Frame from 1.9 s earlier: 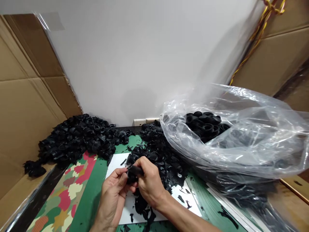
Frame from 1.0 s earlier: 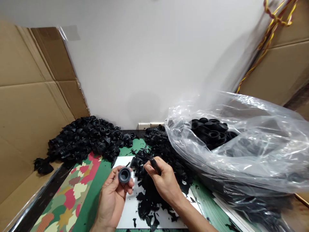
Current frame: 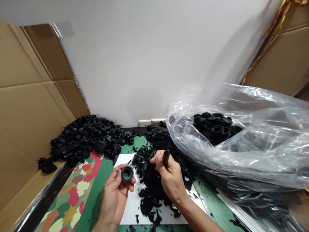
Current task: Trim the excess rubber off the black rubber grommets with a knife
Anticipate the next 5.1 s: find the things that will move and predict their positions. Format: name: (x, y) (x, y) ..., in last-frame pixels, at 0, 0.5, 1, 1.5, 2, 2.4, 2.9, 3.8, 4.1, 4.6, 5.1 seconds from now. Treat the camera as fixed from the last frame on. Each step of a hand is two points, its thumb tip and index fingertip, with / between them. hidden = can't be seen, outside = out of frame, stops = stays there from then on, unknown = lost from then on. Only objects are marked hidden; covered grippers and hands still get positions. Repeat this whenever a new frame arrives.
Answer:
black rubber grommet: (127, 173) (128, 174) (129, 174) (135, 175) (137, 178) (137, 178) (135, 179) (135, 183) stops
black-handled trimming knife: (165, 160) (164, 161) (160, 160) (162, 160) (151, 170) (152, 168) (163, 160) (160, 172) (160, 163) (155, 170) (162, 160)
left hand: (125, 170)/(126, 167) (126, 170)/(127, 167) (127, 169)/(130, 166) (140, 178)/(134, 168) (140, 182)/(138, 170) (137, 178)/(135, 171) (136, 179)/(135, 177) (138, 182)/(139, 181) stops
right hand: (157, 155)/(153, 164) (157, 154)/(152, 167) (148, 160)/(150, 161) (149, 161)/(151, 166) (144, 178)/(146, 184) (144, 175)/(147, 179) (147, 167)/(148, 166) (147, 169)/(147, 174) (147, 166)/(148, 167) (141, 176)/(142, 177) (149, 163)/(150, 164)

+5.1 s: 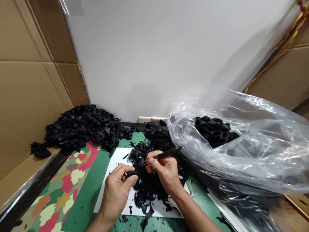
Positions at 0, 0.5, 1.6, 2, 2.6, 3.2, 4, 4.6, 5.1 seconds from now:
black rubber grommet: (132, 173) (130, 176) (131, 174) (135, 181) (132, 174) (130, 172) (131, 175) (131, 176) (134, 179)
black-handled trimming knife: (161, 155) (152, 171) (152, 167) (153, 167) (159, 155) (156, 157) (154, 163) (152, 167) (158, 162)
left hand: (134, 174)/(135, 172) (140, 175)/(137, 175) (140, 173)/(137, 175) (139, 180)/(138, 181) (136, 174)/(134, 172) (135, 172)/(132, 171) (136, 175)/(136, 175) (141, 174)/(137, 178) (137, 179)/(137, 182)
right hand: (148, 157)/(149, 159) (138, 173)/(136, 177) (138, 171)/(138, 172) (147, 162)/(143, 169) (149, 156)/(150, 160) (145, 158)/(146, 161) (141, 167)/(140, 166) (138, 170)/(137, 173) (147, 162)/(144, 167)

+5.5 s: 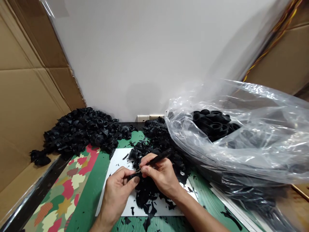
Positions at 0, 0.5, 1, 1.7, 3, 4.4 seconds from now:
black-handled trimming knife: (153, 161) (151, 166) (164, 153) (155, 154) (149, 163) (154, 156)
left hand: (138, 176)/(137, 177) (141, 176)/(138, 180) (138, 177)/(137, 175) (134, 173)/(134, 171) (136, 174)/(137, 176) (134, 175)/(134, 169)
right hand: (142, 166)/(142, 167) (138, 171)/(138, 174) (151, 153)/(150, 158) (145, 155)/(147, 159) (138, 169)/(139, 169) (144, 158)/(147, 161)

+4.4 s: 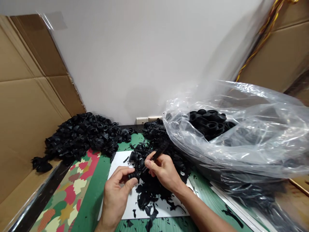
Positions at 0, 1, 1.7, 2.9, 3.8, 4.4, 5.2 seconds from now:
black-handled trimming knife: (154, 158) (147, 167) (146, 169) (149, 170) (154, 160) (150, 168) (150, 171)
left hand: (135, 177)/(135, 171) (135, 176)/(131, 169) (135, 176)/(131, 171) (139, 177)/(135, 180) stops
right hand: (145, 161)/(147, 164) (139, 174)/(142, 178) (137, 175)/(140, 178) (136, 175)/(137, 174) (142, 165)/(143, 167) (138, 172)/(139, 175) (138, 172)/(138, 177)

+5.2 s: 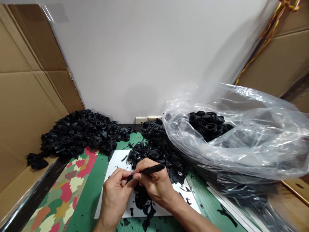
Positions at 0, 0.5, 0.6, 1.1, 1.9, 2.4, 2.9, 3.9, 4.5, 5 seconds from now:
black-handled trimming knife: (149, 170) (149, 162) (148, 163) (156, 154) (142, 168) (147, 165) (148, 163) (153, 161) (169, 149) (163, 148)
left hand: (137, 175)/(134, 179) (135, 176)/(133, 177) (135, 176)/(134, 177) (135, 176)/(131, 174) (125, 165)/(126, 170) (137, 180)/(134, 168) (136, 176)/(134, 167) (132, 175)/(135, 174) (136, 178)/(138, 178) (132, 175)/(133, 173)
right hand: (137, 171)/(136, 175) (138, 168)/(140, 169) (137, 169)/(139, 170) (146, 155)/(147, 159) (134, 179)/(133, 181) (137, 173)/(141, 178) (140, 172)/(143, 175) (141, 166)/(142, 166) (157, 148)/(157, 153) (158, 149)/(154, 155)

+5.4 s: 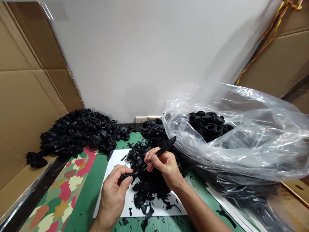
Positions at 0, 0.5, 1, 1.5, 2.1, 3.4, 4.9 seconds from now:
black rubber grommet: (127, 176) (127, 177) (127, 178) (127, 178) (126, 178) (125, 177) (118, 166)
black-handled trimming knife: (159, 153) (151, 164) (151, 169) (156, 156) (153, 158) (148, 166) (144, 165)
left hand: (131, 176)/(132, 173) (130, 176)/(133, 174) (131, 176)/(134, 176) (131, 176)/(132, 175) (130, 175)/(131, 175) (130, 175)/(132, 174) (116, 165)/(119, 159)
right hand: (151, 155)/(149, 161) (138, 170)/(139, 171) (139, 168)/(139, 173) (145, 159)/(145, 161) (143, 160)/(144, 163) (134, 172)/(135, 174) (131, 173)/(133, 173)

